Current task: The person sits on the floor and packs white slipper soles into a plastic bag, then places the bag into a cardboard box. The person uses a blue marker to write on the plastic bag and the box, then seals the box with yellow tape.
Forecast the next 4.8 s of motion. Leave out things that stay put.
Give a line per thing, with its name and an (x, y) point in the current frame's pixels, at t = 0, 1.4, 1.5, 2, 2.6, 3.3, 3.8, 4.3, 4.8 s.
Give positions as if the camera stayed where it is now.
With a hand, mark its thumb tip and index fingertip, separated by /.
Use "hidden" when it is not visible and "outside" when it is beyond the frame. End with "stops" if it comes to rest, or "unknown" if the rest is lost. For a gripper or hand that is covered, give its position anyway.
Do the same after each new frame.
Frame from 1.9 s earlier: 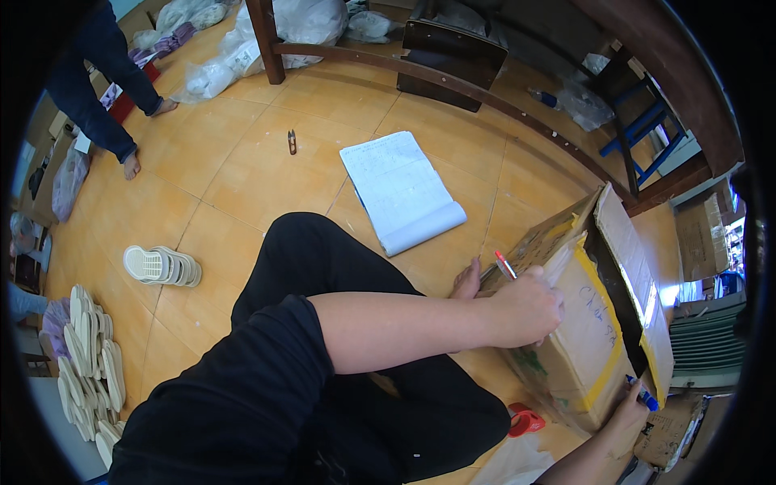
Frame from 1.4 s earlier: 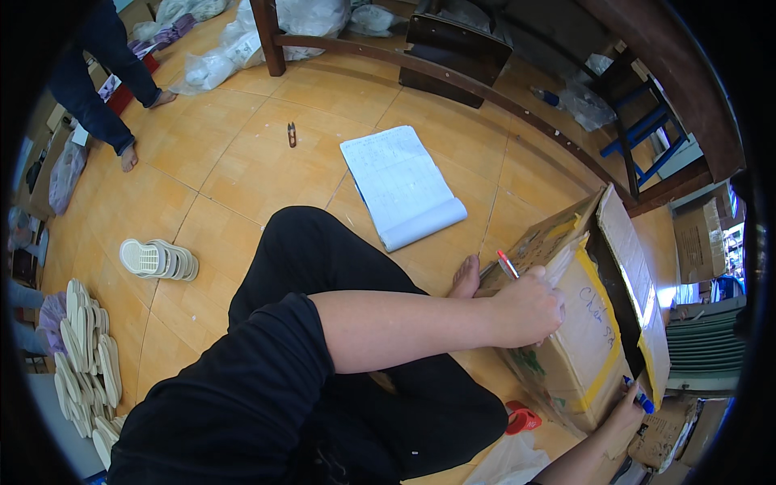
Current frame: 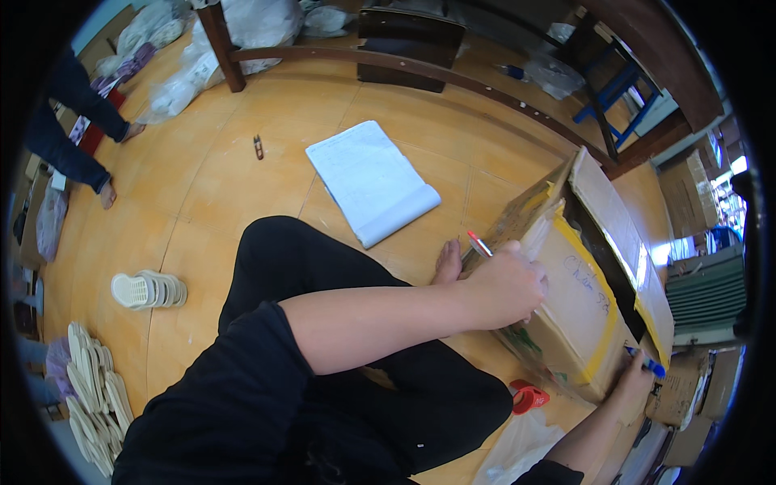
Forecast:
blue marker: (649, 363) (651, 385) (653, 378) (653, 375) (654, 376) (646, 373) (653, 389) (650, 390) (633, 375)
pen with red tip: (481, 245) (462, 242) (475, 245) (482, 246) (483, 247) (472, 238) stops
left hand: (520, 311)/(528, 287) (509, 318)/(527, 284) (518, 313)/(533, 282) (524, 315)/(530, 289) (528, 317)/(533, 290) (509, 314)/(538, 273) (509, 314)/(538, 274) stops
right hand: (639, 348)/(638, 353) (645, 367)/(642, 371) (647, 363)/(643, 366) (649, 360)/(642, 366) (649, 363)/(641, 368) (642, 359)/(639, 365) (653, 371)/(650, 373) (649, 372)/(646, 373) (624, 362)/(622, 362)

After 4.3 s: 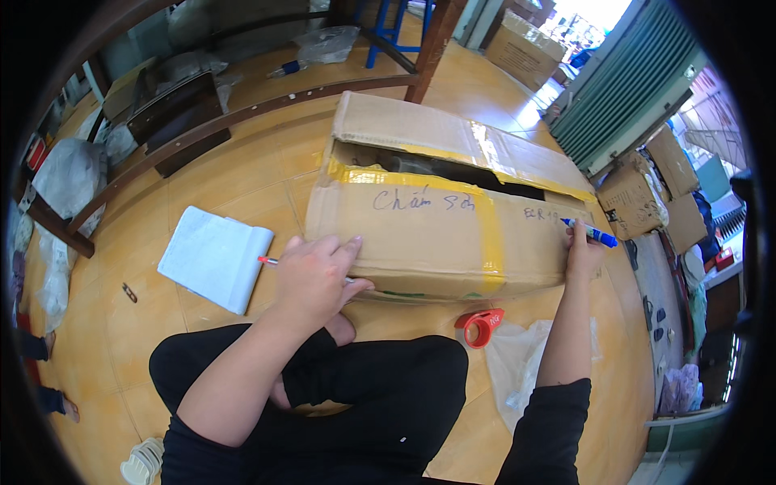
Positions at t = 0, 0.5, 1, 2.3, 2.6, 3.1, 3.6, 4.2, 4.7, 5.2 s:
blue marker: (592, 233) (554, 238) (563, 229) (563, 227) (562, 228) (560, 228) (549, 234) (553, 233) (570, 227) (572, 225)
pen with red tip: (270, 261) (272, 261) (301, 253) (304, 252) (304, 253) (303, 253) (271, 262) (270, 262) (301, 255) (303, 251)
left hand: (368, 290)/(359, 242) (369, 289)/(360, 241) (380, 282)/(369, 243) (383, 281)/(369, 257) (382, 281)/(368, 254) (378, 282)/(368, 249) (366, 292)/(357, 243) (362, 291)/(356, 246) (379, 285)/(368, 253) (381, 279)/(369, 257)
right hand: (576, 220)/(575, 222) (534, 235)/(534, 235) (545, 223)/(543, 224) (546, 220)/(544, 221) (543, 221)/(542, 219) (541, 223)/(542, 224) (528, 227)/(530, 226) (533, 226)/(534, 228) (549, 222)/(552, 221) (551, 222)/(553, 223)

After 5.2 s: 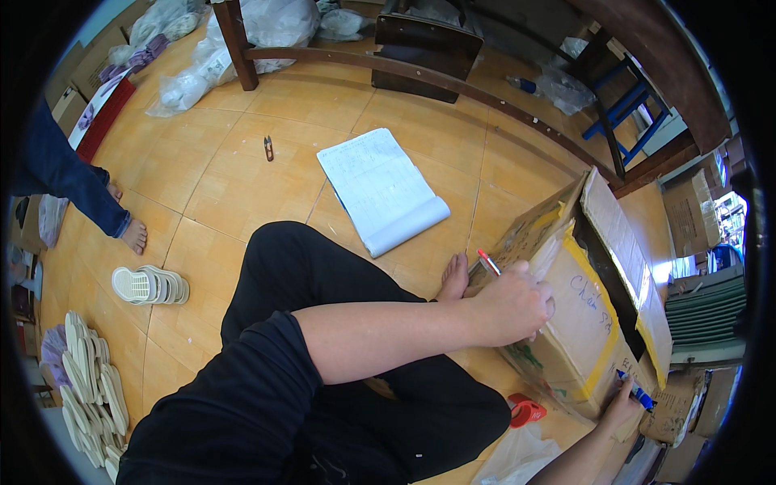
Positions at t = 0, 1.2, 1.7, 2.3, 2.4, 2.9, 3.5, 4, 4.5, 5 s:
blue marker: (638, 392) (634, 396) (637, 396) (644, 401) (645, 401) (643, 404) (634, 400) (637, 402) (637, 404) (644, 410)
pen with red tip: (490, 263) (478, 257) (478, 256) (488, 264) (487, 263) (489, 265) (476, 256) (482, 258) stops
left hand: (529, 334)/(535, 311) (513, 331)/(540, 294) (513, 334)/(540, 297) (526, 335)/(536, 311) (530, 332)/(533, 313) (535, 327)/(537, 314) (511, 332)/(537, 297) (509, 328)/(537, 291) (510, 328)/(538, 292) (521, 336)/(538, 306)
right hand: (629, 378)/(628, 379) (631, 378)/(627, 382) (632, 381)/(628, 384) (641, 387)/(632, 394) (641, 390)/(632, 396) (640, 392)/(632, 397) (629, 388)/(627, 392) (634, 388)/(629, 390) (634, 389)/(630, 392) (638, 394)/(632, 400)

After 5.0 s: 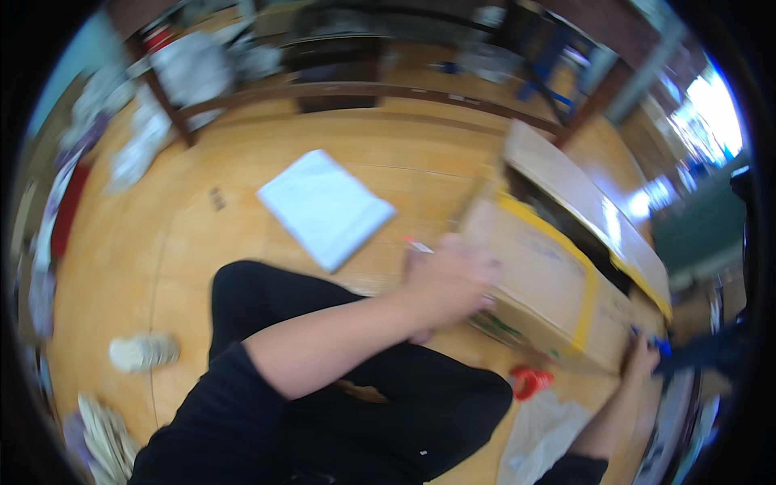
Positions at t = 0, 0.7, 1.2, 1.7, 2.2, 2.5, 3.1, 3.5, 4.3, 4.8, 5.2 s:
pen with red tip: (420, 246) (433, 248) (428, 252) (408, 244) (413, 247) (419, 241) (424, 244) (421, 243) (403, 237) stops
left hand: (483, 305)/(491, 270) (492, 307)/(493, 278) (491, 310)/(499, 275) (475, 306)/(488, 265) (480, 310)/(489, 275) (478, 296)/(481, 268) (484, 292)/(484, 274) (482, 296)/(485, 273) (460, 297)/(475, 251) stops

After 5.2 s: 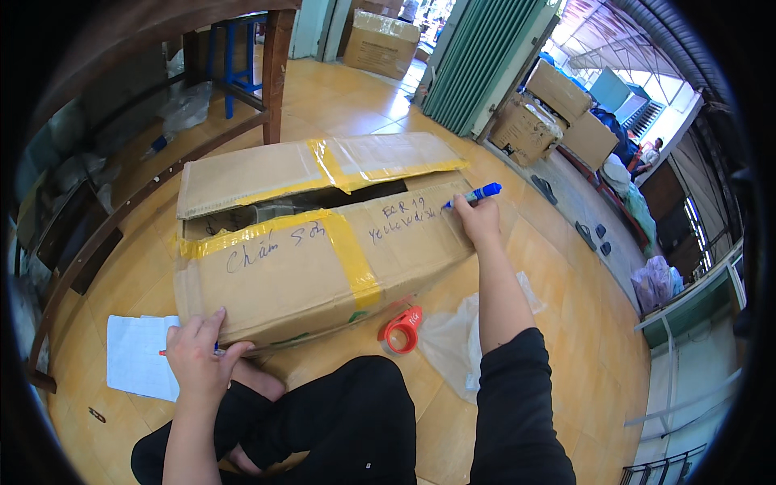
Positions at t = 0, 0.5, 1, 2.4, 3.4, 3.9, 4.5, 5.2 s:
blue marker: (475, 195) (484, 195) (496, 195) (519, 187) (499, 202) (497, 197) (501, 197) (508, 198)
pen with red tip: (166, 353) (166, 353) (167, 354) (193, 339) (167, 353) stops
left hand: (248, 350)/(218, 310) (250, 350)/(218, 310) (247, 351)/(217, 312) (268, 337)/(245, 305) (249, 352)/(220, 311) stops
right hand: (456, 198)/(458, 207) (465, 195)/(468, 203) (479, 191)/(478, 201) (506, 182)/(502, 191) (480, 198)/(481, 201) (479, 193)/(481, 198) (484, 192)/(487, 198) (491, 192)/(495, 201)

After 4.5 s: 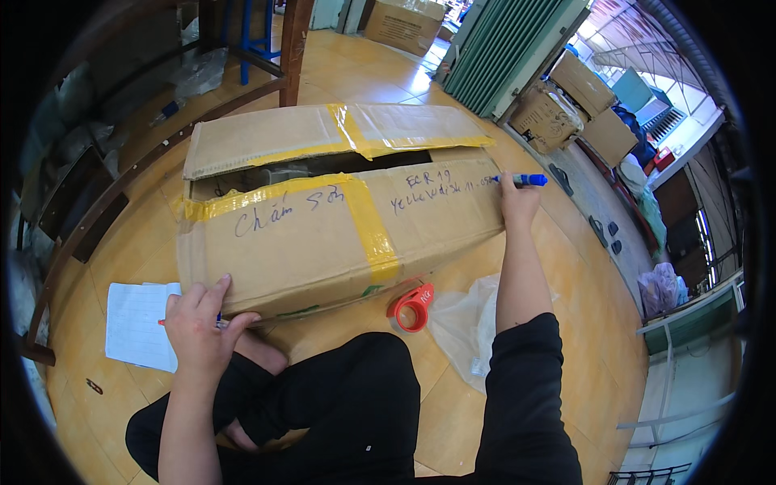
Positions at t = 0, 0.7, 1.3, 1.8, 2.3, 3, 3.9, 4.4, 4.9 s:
blue marker: (521, 179) (529, 181) (524, 190) (478, 215) (487, 196) (497, 190) (490, 194) (465, 207) (442, 211)
pen with red tip: (166, 323) (166, 324) (166, 324) (167, 324) (179, 313) (216, 333) (262, 247) (255, 264) (257, 264)
cardboard box with yellow tape: (341, 204) (341, 204) (341, 204) (341, 204) (341, 204) (341, 204) (327, 191) (342, 194) (343, 193)
left hand: (252, 322)/(223, 278) (253, 322)/(224, 277) (255, 321)/(225, 278) (256, 318)/(229, 278) (258, 313)/(239, 304) (275, 310)/(253, 277) (339, 252)/(335, 248) (341, 281)/(341, 248) (339, 280)/(339, 250)
right hand: (505, 172)/(507, 179) (511, 173)/(515, 183) (507, 178)/(504, 183) (453, 210)/(452, 208) (467, 192)/(471, 199) (480, 180)/(476, 195) (472, 187)/(469, 195) (440, 202)/(440, 196) (414, 210)/(417, 206)

